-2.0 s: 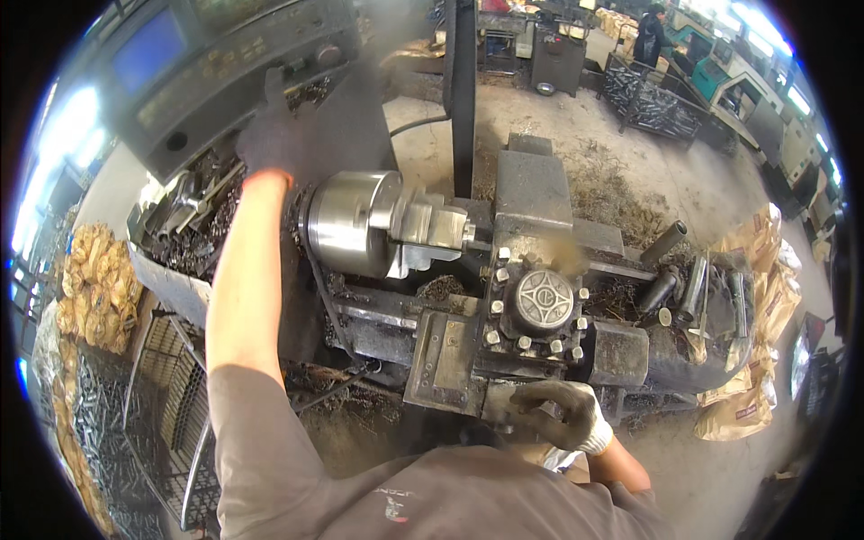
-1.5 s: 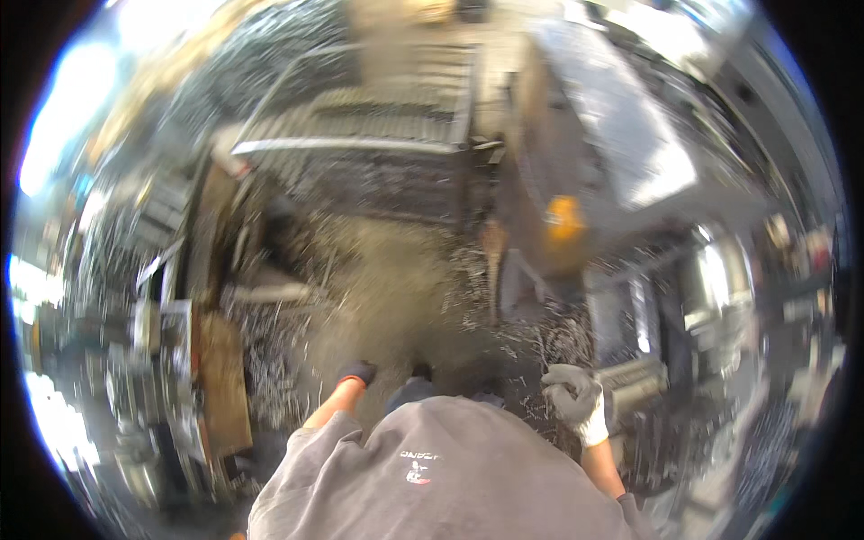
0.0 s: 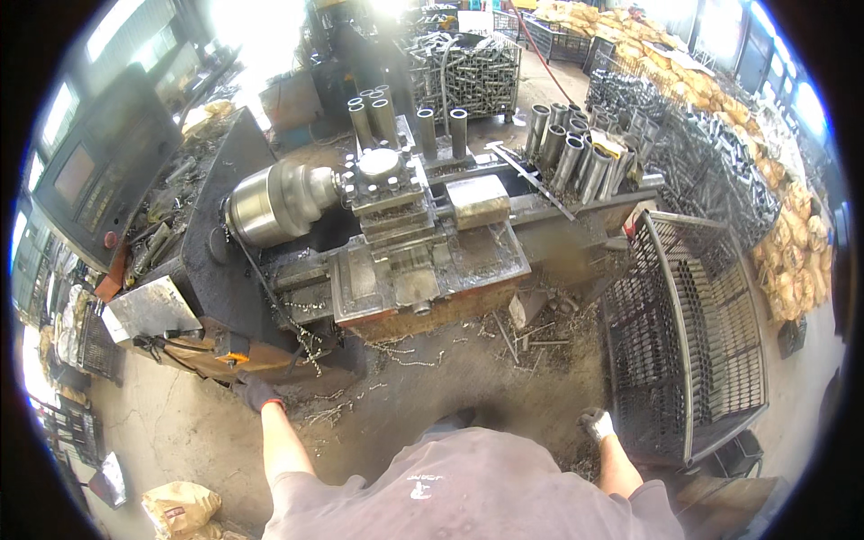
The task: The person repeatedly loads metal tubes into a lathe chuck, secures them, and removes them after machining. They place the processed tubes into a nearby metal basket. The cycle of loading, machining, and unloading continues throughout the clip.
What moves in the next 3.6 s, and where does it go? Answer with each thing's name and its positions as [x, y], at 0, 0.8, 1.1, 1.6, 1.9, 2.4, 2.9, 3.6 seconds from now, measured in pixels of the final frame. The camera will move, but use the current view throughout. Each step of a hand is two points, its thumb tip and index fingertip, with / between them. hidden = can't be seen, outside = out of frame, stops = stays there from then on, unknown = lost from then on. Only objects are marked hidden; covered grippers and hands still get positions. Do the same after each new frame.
steel tube: hidden hidden hidden [717, 373] [711, 377] [722, 368] [636, 331] [333, 279]
steel tube: hidden hidden hidden [718, 380] [713, 384] [716, 372] [651, 343] [418, 263]
left hand: [237, 371]/[239, 376] [384, 313]/[371, 301] [597, 347]/[598, 328] [663, 312]/[646, 302] [658, 310]/[637, 303] [653, 322]/[636, 310] [607, 354]/[612, 324] [361, 284]/[348, 279]
right hand: [582, 417]/[579, 417] [616, 409]/[616, 405] [720, 380]/[714, 379] [712, 385]/[705, 386] [712, 387]/[707, 389] [719, 384]/[717, 386] [646, 357]/[648, 352] [417, 276]/[426, 268]

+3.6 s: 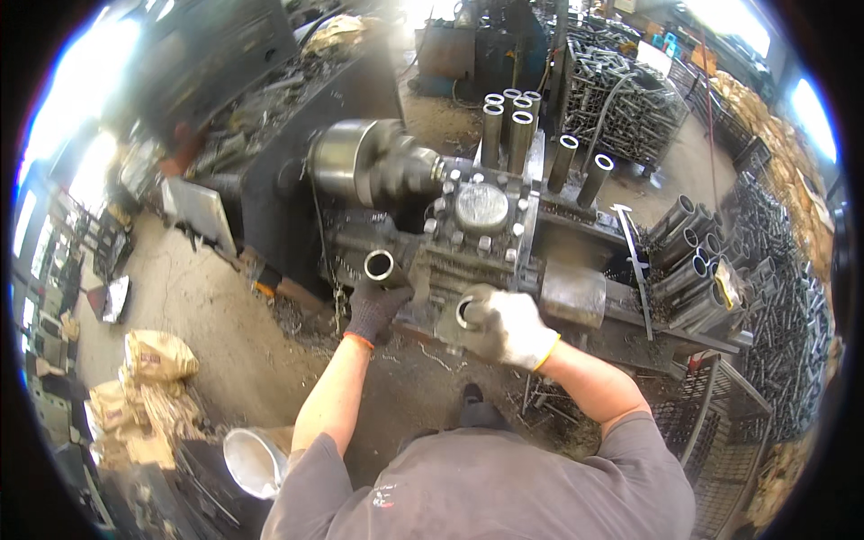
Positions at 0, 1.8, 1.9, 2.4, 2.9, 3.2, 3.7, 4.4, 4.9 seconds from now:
steel tube: [382, 274] [407, 272] [407, 272] [407, 272] [407, 272] [407, 272] [392, 251] [474, 184] [474, 191]
steel tube: [425, 169] [425, 169] [425, 169] [446, 173] [463, 177] [494, 192] [481, 165] hidden hidden
left hand: [410, 290]/[401, 276] [358, 245]/[363, 225] [373, 229]/[379, 208] [452, 177]/[453, 154] [452, 179]/[458, 165] [447, 177]/[450, 162] [414, 269]/[411, 237] [321, 284]/[326, 287] [242, 310]/[256, 320]
right hand: [460, 328]/[474, 323] [513, 57]/[510, 50] [459, 114]/[467, 111] [467, 191]/[471, 199] [477, 197]/[476, 204] [520, 218]/[520, 221] [480, 169]/[488, 160] [496, 204]/[508, 190] [500, 210]/[503, 204]

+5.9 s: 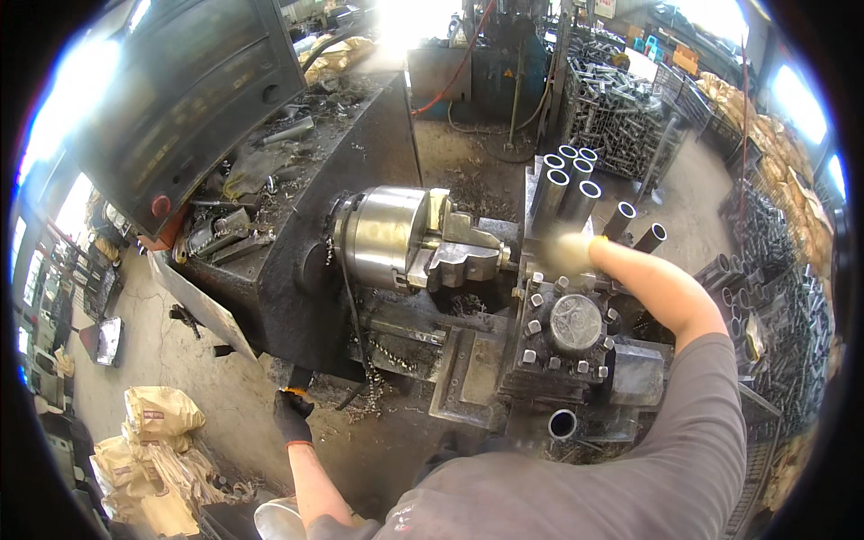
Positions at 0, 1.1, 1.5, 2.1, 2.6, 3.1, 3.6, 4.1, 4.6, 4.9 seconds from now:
steel tube: [560, 270] [648, 432] [514, 492] outside hidden hidden hidden hidden hidden hidden
left hand: [276, 391]/[289, 394] [341, 409]/[336, 403] outside outside outside outside unknown
right hand: [555, 269]/[544, 260] [621, 447]/[631, 421] [515, 501]/[504, 476] outside outside unknown

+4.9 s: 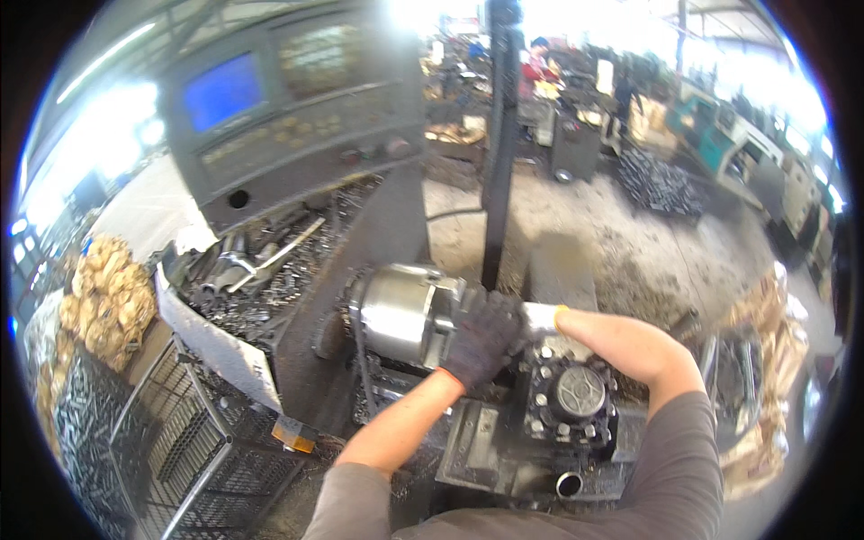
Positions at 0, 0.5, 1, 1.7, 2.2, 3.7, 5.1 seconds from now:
steel tube: [558, 482] [558, 482] [558, 482] [558, 486] [551, 318] [497, 326] hidden
steel tube: [534, 339] [612, 354] [686, 365] [714, 371] [714, 371] [714, 371] hidden
left hand: [507, 343]/[518, 312] [513, 348]/[519, 311] [505, 346]/[516, 308] [505, 344]/[515, 309] [320, 445]/[329, 446] [372, 188]/[351, 143] outside
right hand: [511, 351]/[487, 316] [532, 343]/[525, 345] [664, 402]/[678, 385] [543, 498]/[561, 460] [585, 335]/[586, 323] [563, 489]/[562, 469] [360, 516]/[362, 512]

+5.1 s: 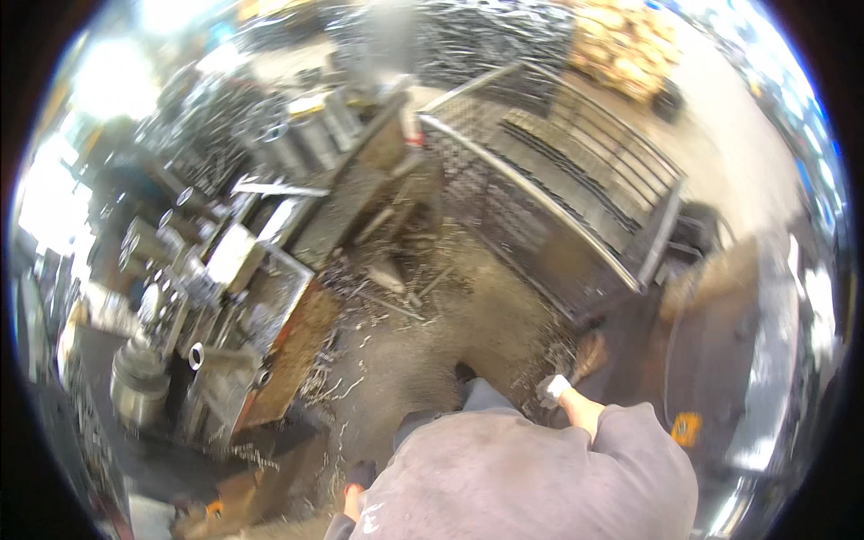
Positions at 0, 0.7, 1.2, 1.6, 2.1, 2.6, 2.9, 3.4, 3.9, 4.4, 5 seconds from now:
steel tube: [142, 324] [142, 324] [142, 324] [142, 324] [142, 324] [154, 335] [169, 325] [204, 277] [161, 296] stops
steel tube: [219, 359] [219, 359] [219, 359] [219, 359] [219, 359] [219, 359] [219, 359] [219, 359] [219, 359] [188, 363] [154, 311]
left hand: [380, 469]/[372, 461] [237, 518]/[242, 525] [280, 491]/[282, 497] [376, 488]/[378, 490] [349, 468]/[350, 467] [355, 473]/[359, 475] [348, 468]/[351, 469] [350, 482]/[351, 484] [215, 426]/[214, 422] [201, 397]/[197, 376] [156, 366]/[143, 365]
right hand: [535, 397]/[539, 399] [469, 339]/[469, 341] [328, 238]/[320, 232] [153, 328]/[141, 314] [177, 309]/[180, 307] [173, 328]/[173, 321] [185, 320]/[189, 312] [223, 265]/[219, 268] [200, 327]/[189, 324] [146, 345]/[157, 349] [156, 299]/[149, 292]

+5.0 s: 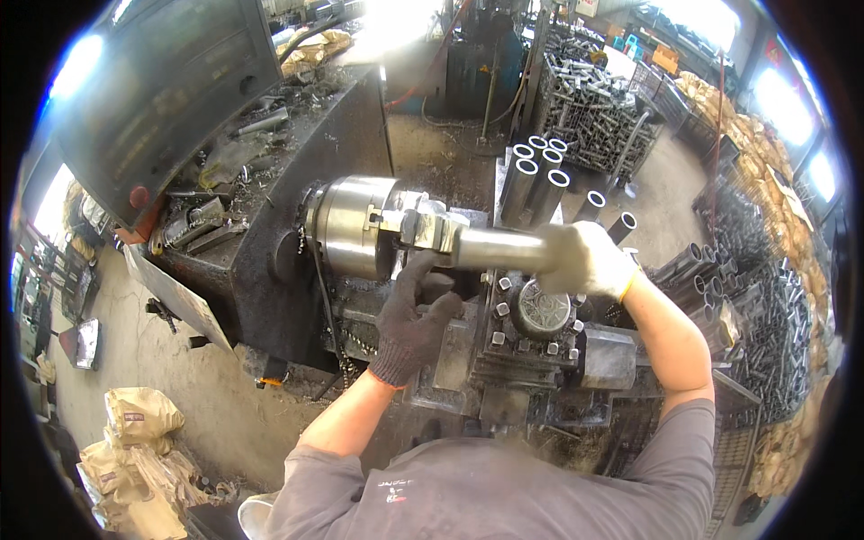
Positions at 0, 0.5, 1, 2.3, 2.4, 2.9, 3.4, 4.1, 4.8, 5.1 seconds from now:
steel tube: [540, 264] [540, 264] [540, 264] [540, 264] [540, 264] [540, 264] [532, 257] [656, 308] [535, 418] [519, 428]
steel tube: [510, 251] [523, 226] [517, 230] [507, 254] [507, 254] [467, 244] [454, 238] stops
left hand: [453, 302]/[430, 262] [419, 259]/[396, 244] [410, 263]/[393, 252] [272, 396]/[281, 395] [256, 398]/[269, 396] [248, 390]/[265, 395] [250, 384]/[263, 389] [192, 177]/[177, 156] [363, 474]/[355, 472] outside
right hand: [546, 272]/[542, 246] [545, 249]/[552, 229] [543, 255]/[549, 236] [535, 268]/[539, 256] [534, 268]/[536, 256] [489, 258]/[479, 242] [496, 246]/[490, 238] [634, 313]/[652, 274] [513, 406]/[522, 389] [502, 411]/[511, 388]

